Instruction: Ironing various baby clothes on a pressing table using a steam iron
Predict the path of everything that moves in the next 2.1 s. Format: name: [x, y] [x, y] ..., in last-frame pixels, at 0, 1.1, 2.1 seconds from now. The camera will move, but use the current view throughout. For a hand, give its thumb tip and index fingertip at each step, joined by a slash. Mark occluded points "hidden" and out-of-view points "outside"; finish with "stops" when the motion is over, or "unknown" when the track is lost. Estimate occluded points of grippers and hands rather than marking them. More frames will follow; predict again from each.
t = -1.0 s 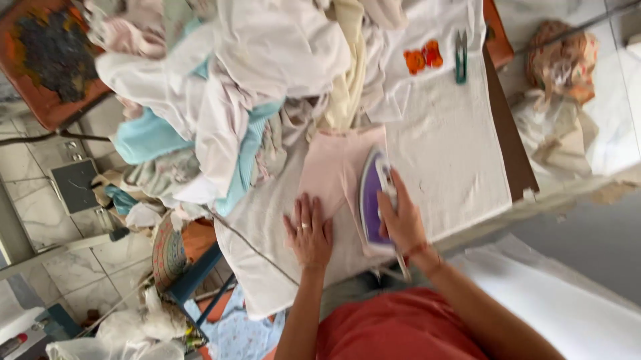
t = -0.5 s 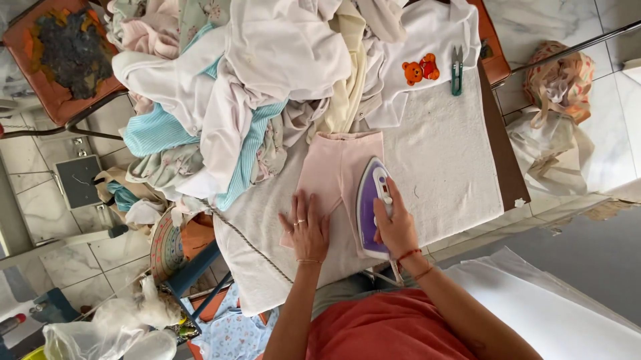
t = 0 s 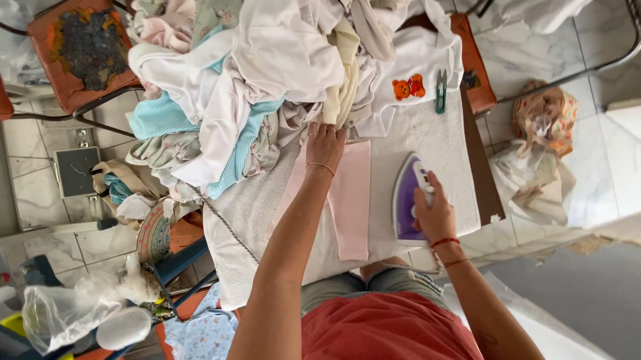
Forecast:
purple and white steam iron: [412, 199] [423, 186] [423, 186]
pale pink baby pants: [339, 190] outside outside
left hand: [341, 134]/[340, 135] outside outside
right hand: [414, 192]/[425, 174] [264, 351]/[238, 317] outside

